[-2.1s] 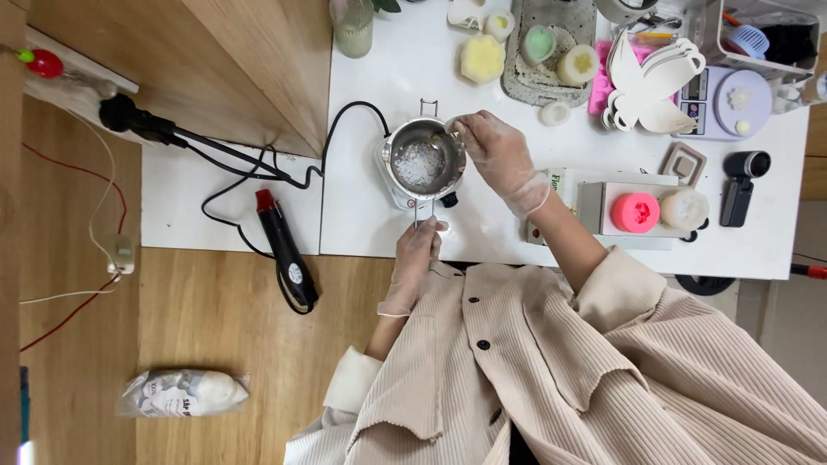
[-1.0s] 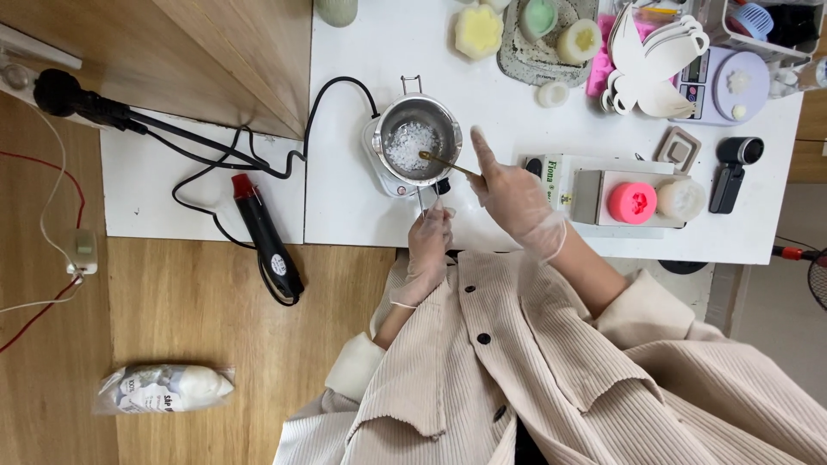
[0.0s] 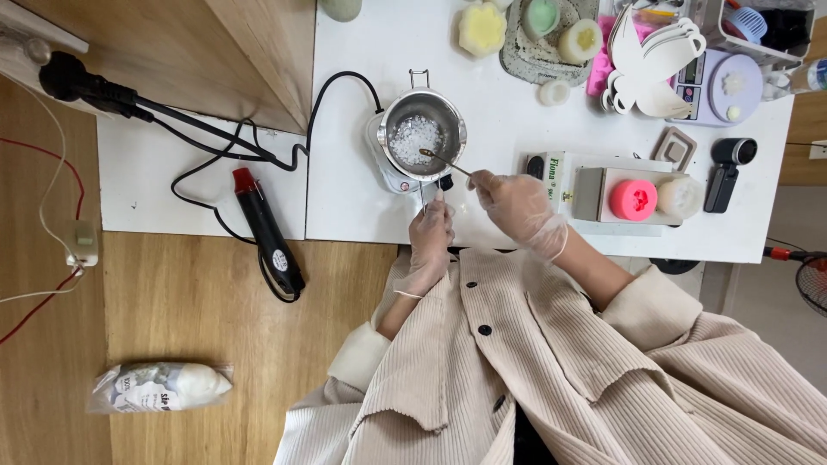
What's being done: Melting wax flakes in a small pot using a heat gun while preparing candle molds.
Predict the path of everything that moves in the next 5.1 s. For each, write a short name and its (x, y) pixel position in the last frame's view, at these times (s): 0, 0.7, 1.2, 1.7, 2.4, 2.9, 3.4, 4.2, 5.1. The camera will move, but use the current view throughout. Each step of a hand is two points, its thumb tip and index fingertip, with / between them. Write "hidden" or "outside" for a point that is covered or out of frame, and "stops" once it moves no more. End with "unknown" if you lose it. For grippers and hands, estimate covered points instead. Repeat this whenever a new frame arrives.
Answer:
small steel melting pot: (423, 134) (423, 135) (423, 137) (426, 134) (416, 135) (418, 134) (418, 135) (427, 136) (419, 152)
gold stirring spoon: (446, 161) (442, 162) (435, 135) (437, 121) (432, 128) (429, 124) (429, 131) (435, 112) (439, 137)
left hand: (438, 194)/(447, 216) (441, 193)/(453, 214) (437, 196)/(447, 217) (422, 201)/(411, 191) (409, 204)/(388, 168) (411, 203)/(390, 168) (412, 205)/(392, 170) (415, 205)/(397, 170) (408, 214)/(388, 181)
right hand: (476, 188)/(473, 186) (464, 190)/(464, 189) (460, 144)/(454, 130) (456, 118)/(450, 106) (461, 108)/(446, 121) (449, 122)/(441, 125) (448, 122)/(442, 128) (446, 119)/(439, 114) (447, 142)/(444, 139)

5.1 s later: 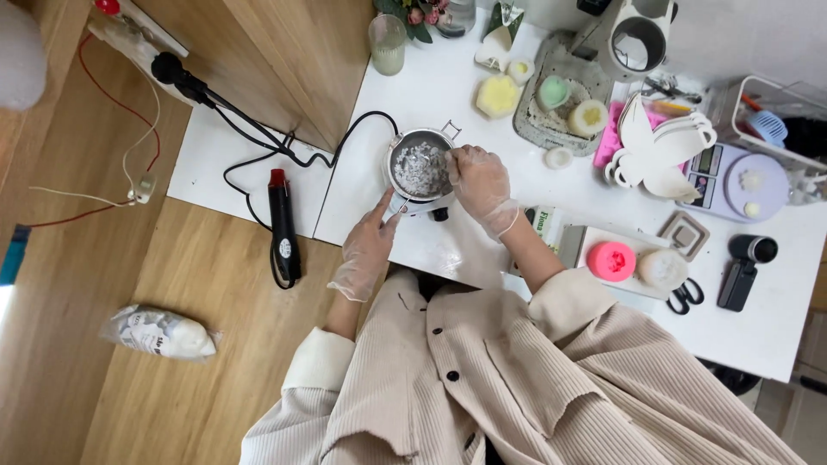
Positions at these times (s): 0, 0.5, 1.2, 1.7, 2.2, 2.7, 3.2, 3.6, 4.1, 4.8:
gold stirring spoon: (442, 158) (434, 163) (439, 173) (445, 168) (438, 186) (437, 161) (432, 163) (430, 179) (430, 183) (426, 160)
right hand: (446, 162)/(447, 161) (441, 174)/(445, 171) (444, 170)/(449, 170) (451, 173)/(451, 170) (446, 189)/(440, 190) (447, 175)/(445, 161) (437, 170)/(430, 163) (438, 179)/(438, 181) (438, 178)/(440, 180) (433, 169)/(427, 162)

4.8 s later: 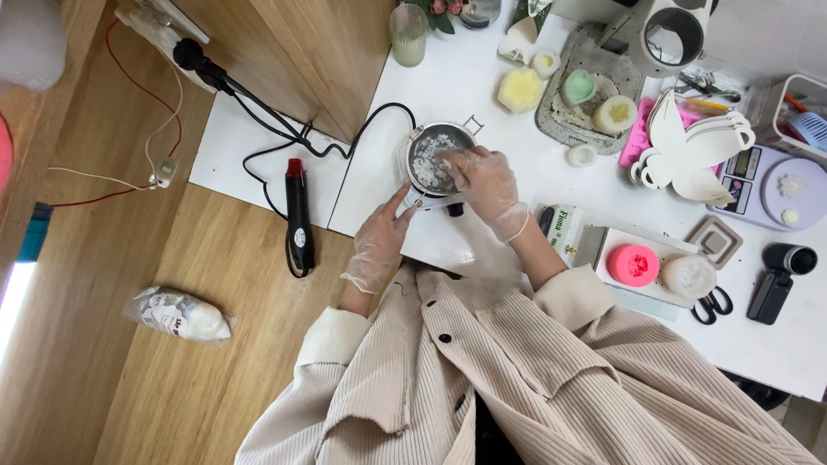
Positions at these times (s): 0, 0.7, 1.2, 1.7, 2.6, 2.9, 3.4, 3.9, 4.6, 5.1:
gold stirring spoon: (443, 158) (463, 164) (440, 155) (447, 159) (452, 161) (461, 162) (446, 158) (448, 156) (443, 159) (450, 163)
right hand: (450, 167)/(445, 160) (474, 165)/(472, 165) (448, 166)/(439, 160) (456, 168)/(449, 162) (458, 172)/(457, 163) (471, 166)/(468, 160) (456, 168)/(448, 162) (449, 153)/(444, 161) (452, 156)/(441, 163) (457, 156)/(444, 165)

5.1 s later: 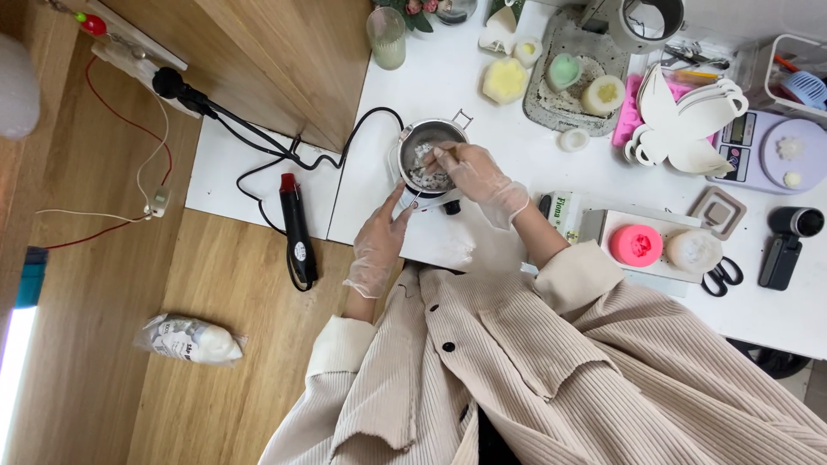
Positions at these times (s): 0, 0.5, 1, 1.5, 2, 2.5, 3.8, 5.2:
small steel melting pot: (434, 156) (438, 149) (442, 145) (432, 142) (432, 147) (432, 150) (408, 167) (395, 180)
gold stirring spoon: (435, 158) (450, 146) (459, 136) (449, 134) (455, 139) (463, 135) (415, 164) (426, 173)
left hand: (416, 211)/(402, 182) (416, 207)/(404, 178) (414, 209)/(404, 179) (406, 210)/(398, 178) (405, 213)/(397, 180) (404, 214)/(396, 182) (404, 218)/(389, 191) (295, 277)/(322, 263)
right hand: (442, 150)/(430, 160) (451, 148)/(442, 160) (454, 144)/(447, 156) (445, 146)/(440, 160) (454, 145)/(448, 160) (468, 138)/(462, 155) (440, 152)/(439, 154) (460, 143)/(485, 121)

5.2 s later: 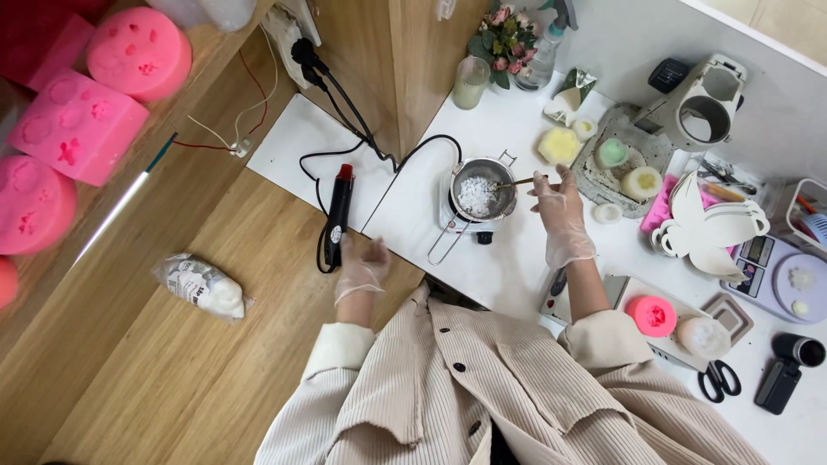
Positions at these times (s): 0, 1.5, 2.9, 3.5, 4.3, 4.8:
small steel melting pot: (483, 190) (483, 190) (483, 190) (483, 190) (501, 178) (500, 178)
black heat gun with red nozzle: (339, 216) (340, 211) (634, 183) (672, 233) (628, 228) (552, 240)
left hand: (344, 237)/(371, 236) (355, 223)/(364, 232) (500, 253)/(491, 241) (577, 308)/(541, 305) (526, 240)/(539, 207) (505, 247)/(492, 249)
right hand: (536, 174)/(558, 167) (505, 262)/(515, 224) (725, 207)/(677, 143) (777, 235)/(729, 217) (709, 206)/(678, 209) (586, 180)/(568, 188)

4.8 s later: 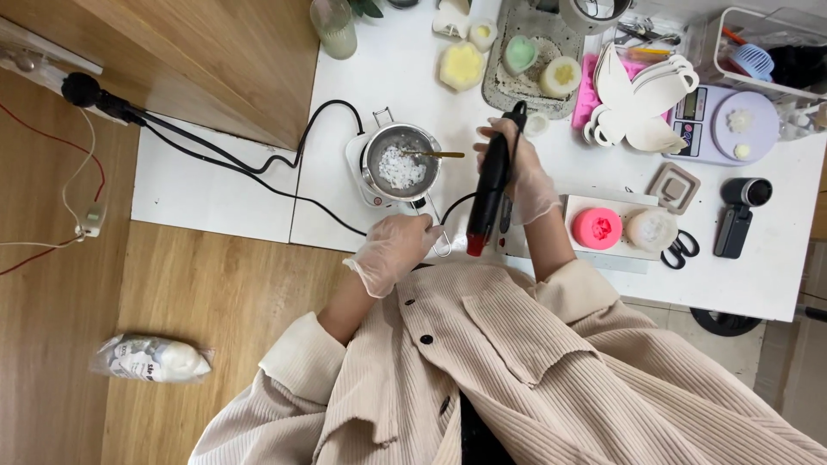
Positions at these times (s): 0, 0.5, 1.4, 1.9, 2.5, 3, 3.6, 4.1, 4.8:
black heat gun with red nozzle: (492, 182) (455, 190) (532, 170) (521, 166) (524, 161) (519, 162) (515, 161) stops
left hand: (439, 229)/(429, 231) (424, 234)/(437, 251) (417, 235)/(426, 248) (424, 253)/(409, 242) (429, 252)/(406, 240) (436, 258)/(404, 241) (435, 263)/(405, 236) (431, 263)/(392, 223) (400, 227)/(394, 225)
right hand: (497, 118)/(484, 130) (455, 128)/(447, 138) (585, 142)/(574, 148) (578, 141)/(565, 148) (586, 140)/(568, 148) (578, 142)/(561, 151) (573, 141)/(556, 150) (572, 141)/(550, 145) (569, 141)/(544, 144)

